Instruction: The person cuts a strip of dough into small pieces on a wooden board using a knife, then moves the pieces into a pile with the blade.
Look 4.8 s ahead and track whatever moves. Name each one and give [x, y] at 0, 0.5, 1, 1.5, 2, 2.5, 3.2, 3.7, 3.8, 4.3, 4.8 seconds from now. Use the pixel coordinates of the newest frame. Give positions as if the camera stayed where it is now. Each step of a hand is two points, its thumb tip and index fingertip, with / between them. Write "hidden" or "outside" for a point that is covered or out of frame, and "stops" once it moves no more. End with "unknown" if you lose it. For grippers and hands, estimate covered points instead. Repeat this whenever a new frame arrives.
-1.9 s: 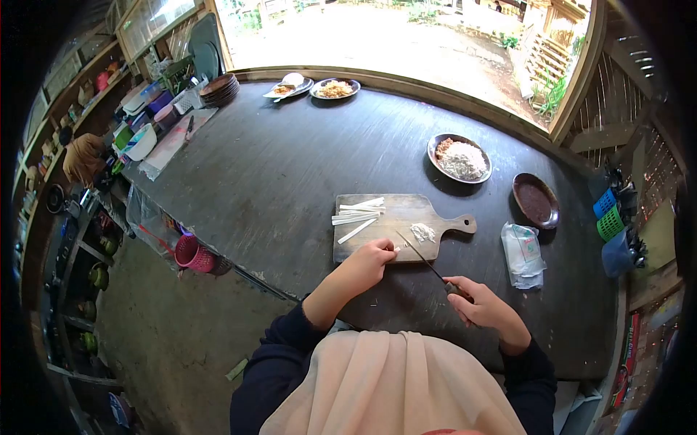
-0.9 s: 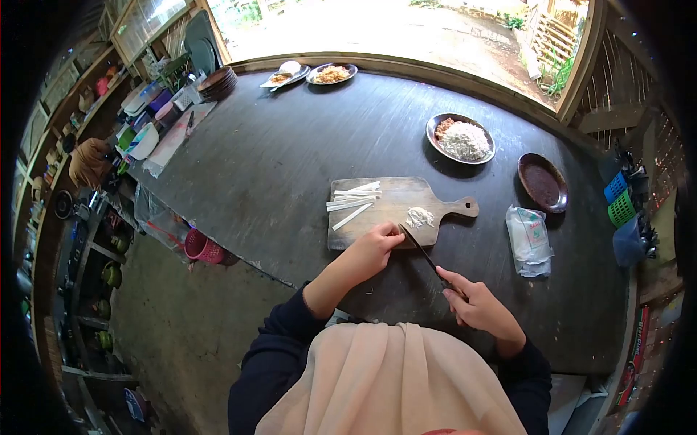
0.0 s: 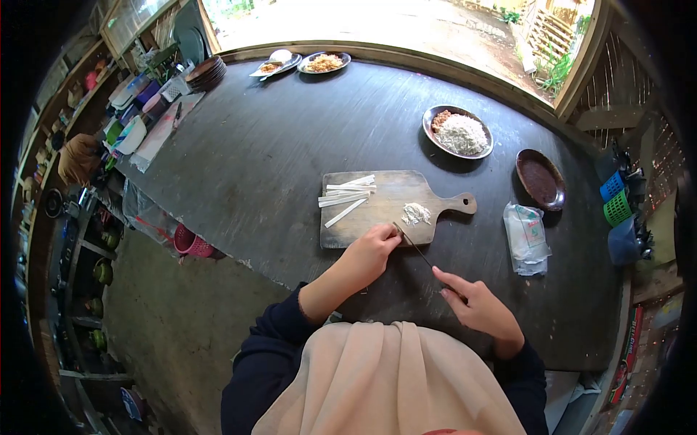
right hand: [443, 294]/[435, 270] [446, 293]/[437, 267] [444, 292]/[435, 266] [445, 290]/[437, 268] [442, 288]/[434, 265] [440, 287]/[433, 265] [441, 286]/[433, 263] [439, 284]/[433, 262] [439, 285]/[433, 263] [437, 281]/[431, 260] [435, 281]/[429, 259]

